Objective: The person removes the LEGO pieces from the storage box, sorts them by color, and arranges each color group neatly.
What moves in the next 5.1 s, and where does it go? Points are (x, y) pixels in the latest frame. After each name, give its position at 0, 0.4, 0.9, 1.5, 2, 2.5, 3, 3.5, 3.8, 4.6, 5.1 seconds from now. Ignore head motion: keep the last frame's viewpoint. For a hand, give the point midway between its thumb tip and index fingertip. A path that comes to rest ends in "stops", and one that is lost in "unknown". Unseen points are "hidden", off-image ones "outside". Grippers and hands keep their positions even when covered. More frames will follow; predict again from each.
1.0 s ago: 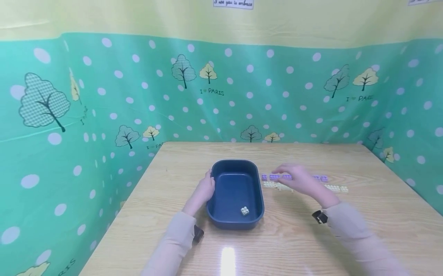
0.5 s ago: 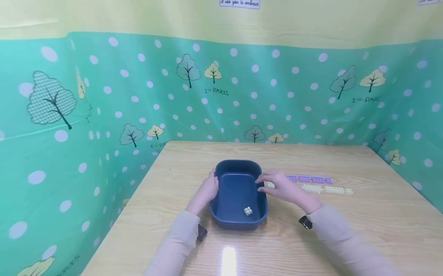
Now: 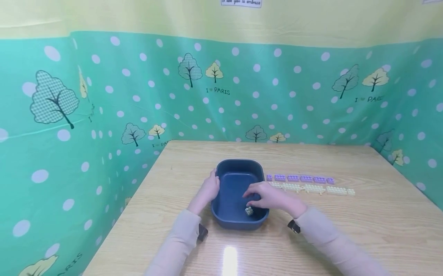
small cream square LEGO brick: (249, 211) (249, 211) (250, 210) (249, 207) (248, 206) (245, 203) (242, 197) (247, 192) (255, 187) (281, 180) (294, 178)
right hand: (244, 204) (242, 209) (245, 211) (245, 209) (246, 209) (244, 206) (240, 200) (244, 194) (253, 189) (279, 182) (293, 179)

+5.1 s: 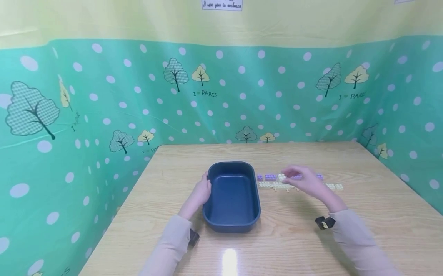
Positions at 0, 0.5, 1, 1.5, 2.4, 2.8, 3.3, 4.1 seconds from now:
small cream square LEGO brick: (282, 177) (301, 175) (318, 177) (331, 178) (346, 184) stops
right hand: (281, 178) (301, 175) (319, 176) (333, 179) (348, 185) (348, 188) stops

